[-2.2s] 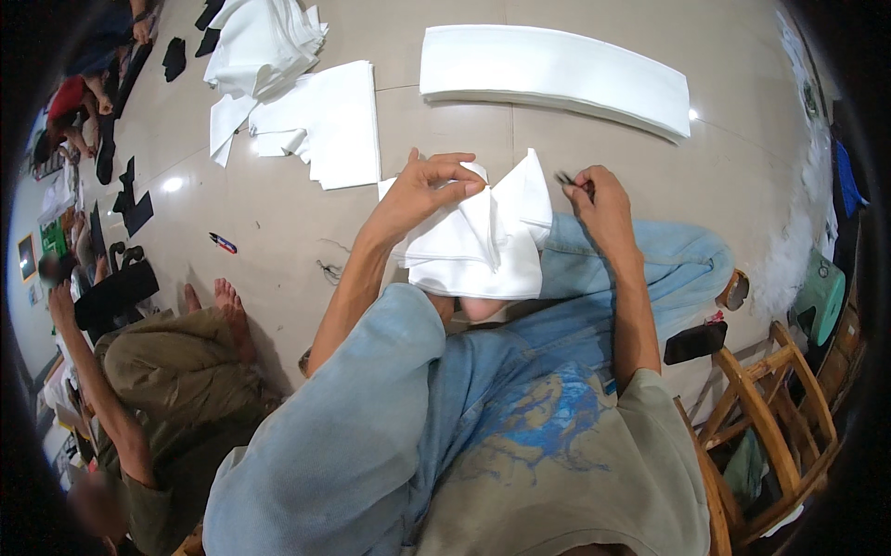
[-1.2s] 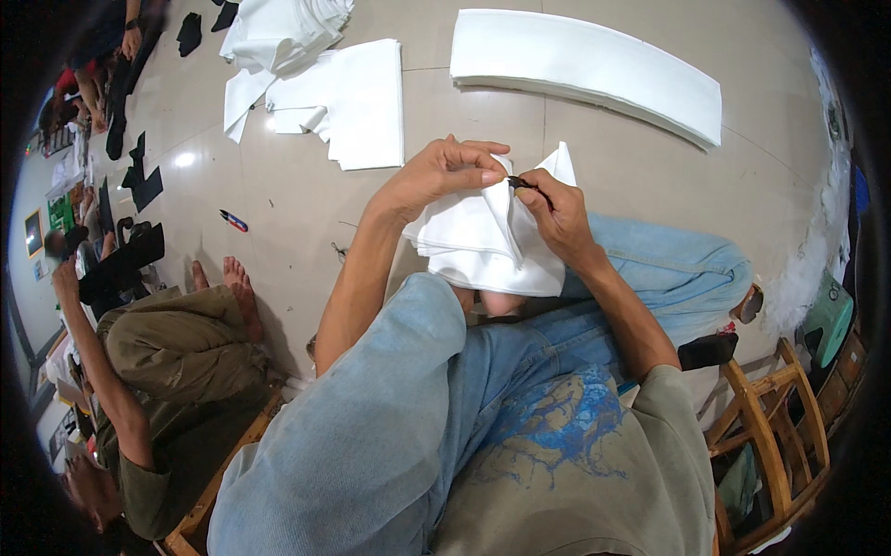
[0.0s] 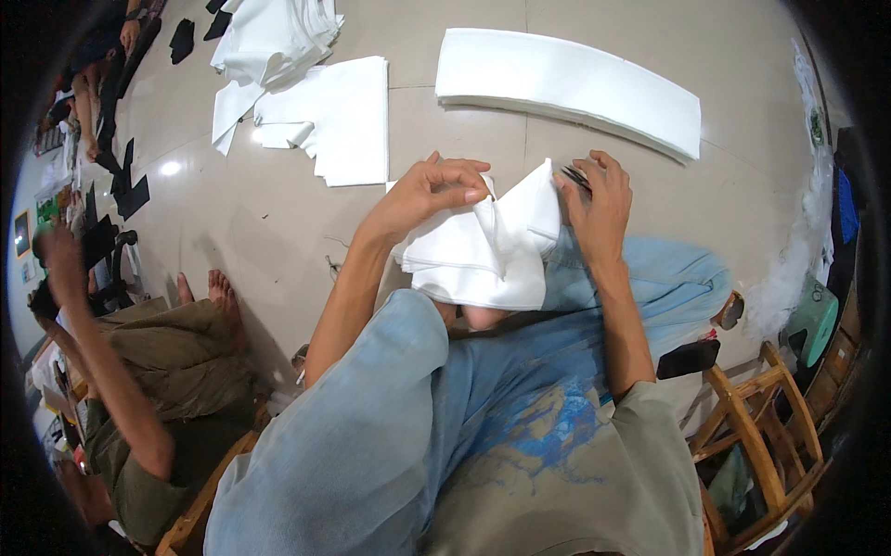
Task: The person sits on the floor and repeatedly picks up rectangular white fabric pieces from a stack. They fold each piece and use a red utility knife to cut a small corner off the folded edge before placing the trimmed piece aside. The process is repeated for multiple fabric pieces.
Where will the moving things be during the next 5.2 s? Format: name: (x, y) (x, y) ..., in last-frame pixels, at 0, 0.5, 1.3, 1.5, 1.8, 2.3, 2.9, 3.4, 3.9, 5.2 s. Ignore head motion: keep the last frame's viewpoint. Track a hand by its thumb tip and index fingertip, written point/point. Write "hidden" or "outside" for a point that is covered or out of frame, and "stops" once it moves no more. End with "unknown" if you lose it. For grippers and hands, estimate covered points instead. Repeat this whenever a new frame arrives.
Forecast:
red thread snips: (583, 181) (608, 186) stops
white fabric strip: (466, 234) (469, 226) (566, 76) (583, 81) (583, 83) (578, 84) stops
white fabric strip: hidden hidden (453, 220) (453, 220) (453, 220) (453, 220) (448, 218) (472, 183) (486, 222) (468, 226)
left hand: (481, 202)/(484, 203) (457, 201)/(446, 199) (423, 21)/(424, 30) (461, 26)/(456, 36) (464, 32)/(451, 42) (457, 34)/(444, 40) outside/(596, 507) (505, 236)/(512, 215) (501, 194)/(503, 162) (472, 180)/(477, 181)
right hand: (568, 172)/(588, 162) (477, 235)/(485, 232) (717, 131)/(729, 113) (715, 127)/(711, 107) (712, 127)/(712, 106) (699, 132)/(698, 115) (502, 213)/(501, 202) (505, 209)/(515, 202) (506, 208)/(516, 200) (492, 191)/(486, 190)

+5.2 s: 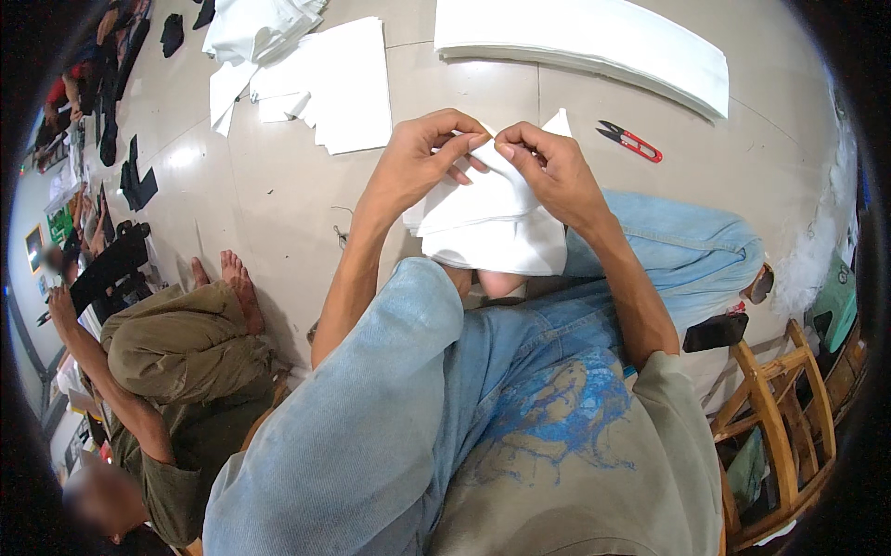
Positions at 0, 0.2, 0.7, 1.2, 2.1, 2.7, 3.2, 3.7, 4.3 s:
white fabric strip: (480, 186) (481, 186) (482, 189) (481, 189) (482, 188) (462, 183) (475, 176) (468, 117) (601, 27)
left hand: (480, 135)/(486, 137) (477, 141)/(482, 144) (477, 143)/(482, 146) (470, 132)/(477, 139) (481, 145)/(482, 147) (333, 141)/(362, 161) (494, 183)/(475, 169) (258, 153)/(254, 134) outside
right hand: (503, 147)/(497, 146) (503, 151)/(496, 150) (502, 151)/(496, 153) (500, 154)/(495, 155) (496, 158)/(494, 161) (503, 183)/(501, 172) (497, 187)/(487, 172) (655, 124)/(671, 98) (725, 70)/(731, 62)

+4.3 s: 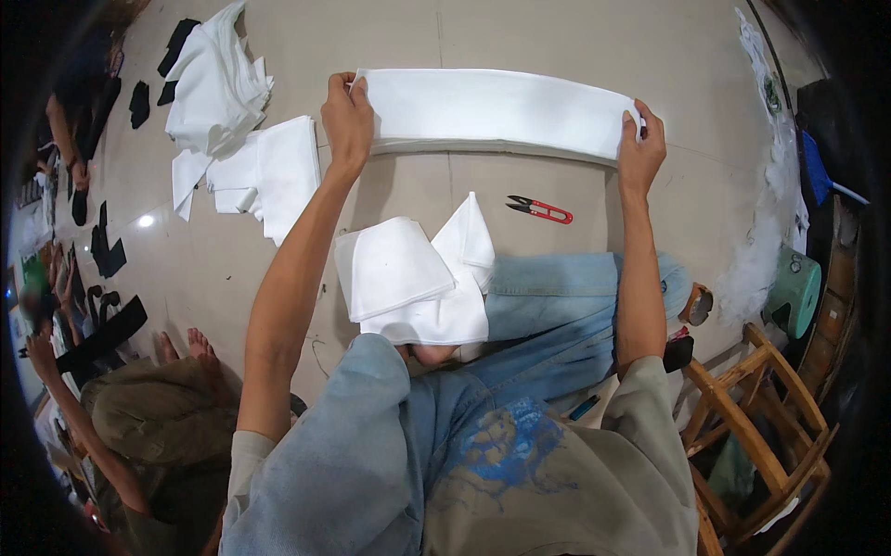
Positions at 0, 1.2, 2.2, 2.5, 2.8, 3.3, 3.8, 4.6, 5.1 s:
white fabric strip: (398, 268) (408, 274) (409, 273) (401, 282) (391, 286) stops
left hand: (360, 79)/(356, 80) (399, 232)/(392, 218) (388, 240)/(384, 222) (405, 244)/(403, 227) (380, 245)/(385, 236) (379, 252)/(380, 247) (374, 253)/(383, 249) (376, 258)/(382, 255) (369, 247)/(376, 245)
right hand: (630, 114)/(636, 103) (431, 244)/(433, 230) (430, 237)/(427, 240) (419, 246)/(418, 249) (401, 251)/(405, 257) (400, 256)/(404, 237) (396, 257)/(394, 258) stops

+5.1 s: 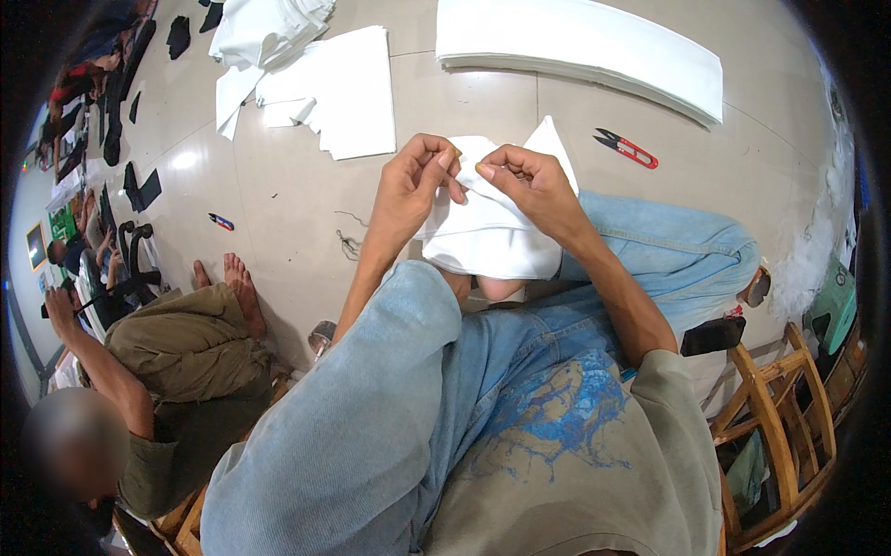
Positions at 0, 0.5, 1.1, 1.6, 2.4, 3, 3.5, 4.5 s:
white fabric strip: (475, 199) (475, 199) (474, 200) (474, 201) (468, 191) (443, 159) (596, 75) (596, 29)
left hand: (452, 154)/(459, 155) (460, 164)/(464, 168) (460, 162)/(466, 165) (452, 153)/(460, 154) (416, 147)/(432, 164) (292, 164)/(301, 150) (376, 37)/(379, 40) (482, 8)/outside
right hand: (482, 169)/(479, 176) (483, 169)/(478, 175) (483, 169)/(478, 175) (483, 169)/(478, 175) (486, 167)/(479, 171) (591, 179)/(579, 163) (762, 145)/(760, 128) (696, 60)/(705, 43)

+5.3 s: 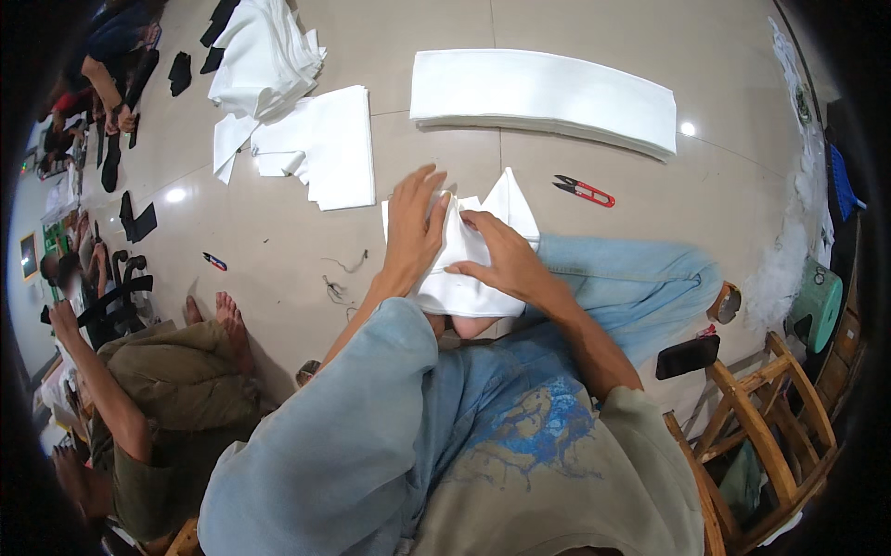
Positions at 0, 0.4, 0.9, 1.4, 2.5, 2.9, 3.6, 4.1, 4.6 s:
left hand: (443, 195)/(440, 173) (458, 210)/(449, 194) (469, 209)/(475, 202) (484, 209)/(488, 196) (467, 208)/(469, 211) (465, 203)/(464, 210) (465, 205)/(466, 207) (465, 205)/(462, 211) (467, 199)/(468, 205)
right hand: (462, 255)/(470, 214) (486, 223)/(489, 220) (494, 224)/(499, 212) (505, 214)/(494, 213) (479, 221)/(481, 230) stops

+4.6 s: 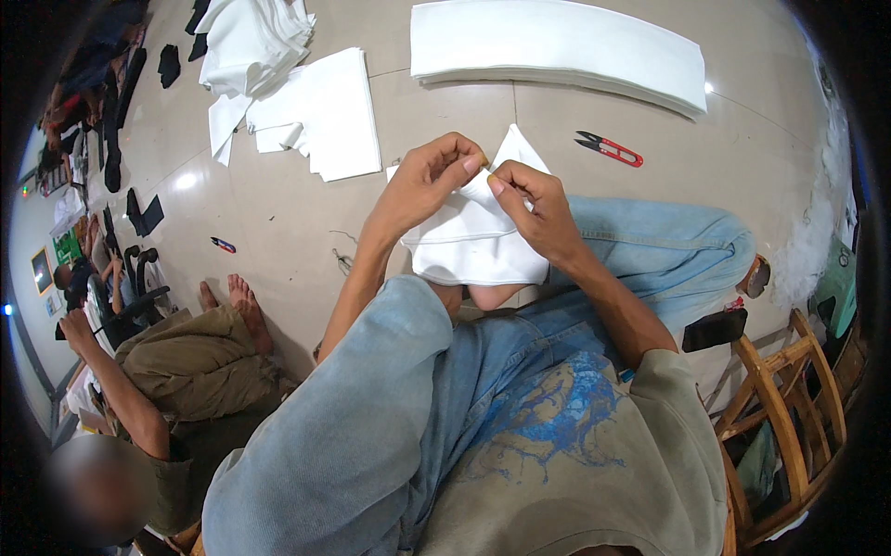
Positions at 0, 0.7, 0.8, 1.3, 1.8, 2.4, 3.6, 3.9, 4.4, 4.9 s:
red thread snips: (610, 147) (610, 147) (610, 147) (610, 147) (610, 147) (569, 159) (502, 192) stops
left hand: (479, 160)/(480, 166) (475, 161)/(477, 169) (479, 166)/(480, 173) (476, 157)/(477, 167) (497, 176)/(496, 173) (491, 168)/(498, 170) (487, 184)/(495, 190) stops
right hand: (493, 186)/(498, 196) (492, 187)/(497, 196) (492, 186)/(497, 196) (491, 187)/(497, 194) (517, 171)/(514, 175) (570, 132)/(564, 134) (505, 187)/(499, 200) stops

